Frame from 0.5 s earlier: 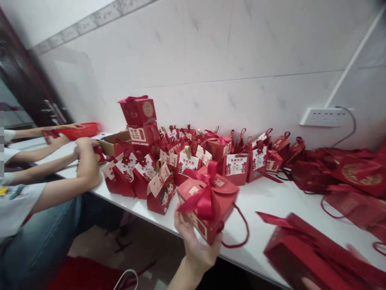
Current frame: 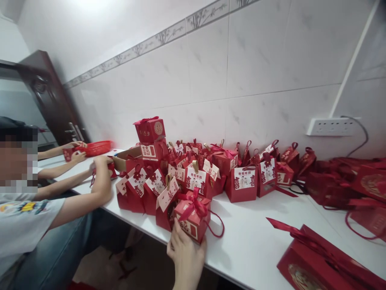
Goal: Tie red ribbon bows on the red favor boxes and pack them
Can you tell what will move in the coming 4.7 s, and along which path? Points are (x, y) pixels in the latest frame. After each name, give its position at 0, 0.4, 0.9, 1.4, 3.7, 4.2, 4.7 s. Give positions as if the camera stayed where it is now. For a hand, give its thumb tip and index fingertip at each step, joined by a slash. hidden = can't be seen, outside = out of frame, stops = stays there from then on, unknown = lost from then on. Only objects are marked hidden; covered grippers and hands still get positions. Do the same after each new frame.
red hexagonal box with gold emblem and bow: hidden hidden (259, 227) (189, 190) hidden hidden hidden
left hand: (196, 235)/(176, 220) (215, 284)/(222, 267) (220, 259)/(216, 231) (225, 272)/(226, 245) (230, 255)/(240, 255) unknown

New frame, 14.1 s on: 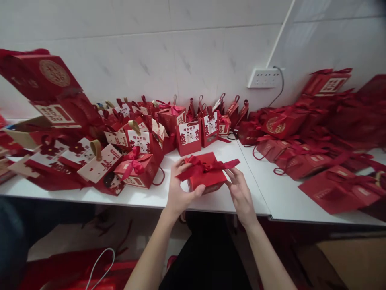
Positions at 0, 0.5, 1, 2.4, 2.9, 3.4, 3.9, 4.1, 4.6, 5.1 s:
red hexagonal box with gold emblem and bow: (205, 173) (199, 186) (201, 187) (188, 191) (189, 190) (187, 197) (186, 197) (184, 199) (183, 195) (182, 197)
left hand: (204, 185)/(192, 164) (190, 176)/(194, 167) (186, 178)/(184, 186) (153, 183)/(157, 186) (180, 175)/(176, 178) (175, 181)/(175, 181) (170, 191)/(170, 188) (172, 200)/(174, 199) (177, 207)/(182, 204) (174, 218)/(186, 211)
right hand: (232, 184)/(227, 168) (213, 180)/(214, 180) (213, 191)/(208, 188) (236, 216)/(221, 212) (200, 178)/(206, 189) (201, 182)/(208, 193) (205, 203)/(209, 212) (200, 207)/(205, 216) (195, 205)/(202, 216) (176, 219)/(174, 229)

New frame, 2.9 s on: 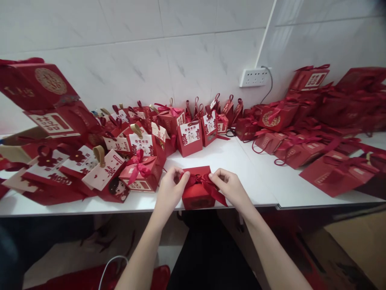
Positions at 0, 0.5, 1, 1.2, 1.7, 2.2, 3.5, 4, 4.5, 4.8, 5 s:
red hexagonal box with gold emblem and bow: (198, 188) (196, 194) (196, 194) (195, 196) (193, 193) (192, 195) (198, 191) stops
left hand: (188, 173)/(184, 177) (183, 180)/(183, 181) (180, 189)/(179, 187) (184, 198)/(186, 197) (190, 204)/(194, 202) (188, 215)/(199, 207) (196, 182)/(183, 168) (198, 183)/(184, 168) (182, 176)/(180, 180) (181, 179)/(178, 189) (181, 179)/(178, 190)
right hand: (208, 174)/(215, 185) (209, 177)/(217, 188) (217, 198)/(221, 206) (212, 202)/(217, 211) (207, 201)/(215, 212) (191, 216)/(189, 228) (193, 222)/(190, 231) (206, 218)/(212, 235) (194, 169)/(208, 180) (204, 175)/(210, 185) (205, 177)/(210, 187)

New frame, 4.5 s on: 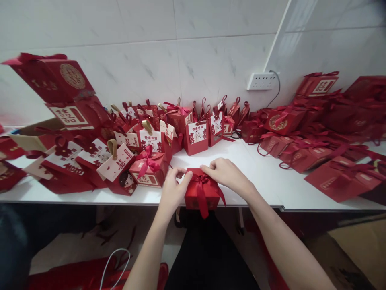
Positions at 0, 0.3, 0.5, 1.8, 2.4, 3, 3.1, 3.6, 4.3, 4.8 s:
red hexagonal box with gold emblem and bow: (201, 189) (202, 188) (202, 188) (204, 186) (208, 180) (208, 183) (209, 183) (209, 182) (210, 183) (212, 183)
left hand: (190, 172)/(188, 176) (189, 174)/(185, 184) (189, 174)/(185, 184) (195, 171)/(190, 163) (205, 172)/(197, 167) (211, 174)/(199, 167) (211, 174)/(199, 167) (211, 174)/(199, 166) (211, 174)/(199, 167) (214, 175)/(202, 166)
right hand: (201, 166)/(215, 176) (212, 171)/(217, 181) (213, 173)/(217, 183) (203, 201)/(209, 219) (200, 197)/(208, 217) (233, 190)/(232, 208) (240, 177)/(235, 180) (234, 176)/(235, 179) (226, 195)/(222, 215) (222, 207)/(216, 227)

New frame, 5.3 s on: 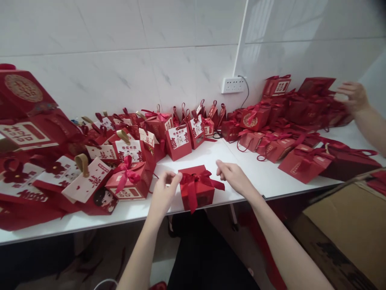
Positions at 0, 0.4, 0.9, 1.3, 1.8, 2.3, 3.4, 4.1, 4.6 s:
red hexagonal box with gold emblem and bow: (197, 188) (197, 188) (201, 189) (149, 147) (113, 158) stops
red hexagonal box with gold emblem and bow: (254, 118) (254, 118) (254, 118) (254, 118) (254, 118) (254, 118) (238, 123) (191, 195) (192, 194)
left hand: (180, 172)/(176, 177) (180, 176)/(177, 188) unknown
right hand: (216, 161)/(219, 176) (206, 169)/(213, 179) (205, 204)/(206, 168) (142, 165)/(160, 129) (183, 174)/(182, 165) (259, 122)/(263, 113) (239, 123)/(249, 108) (217, 195)/(221, 180) (216, 190)/(219, 180)

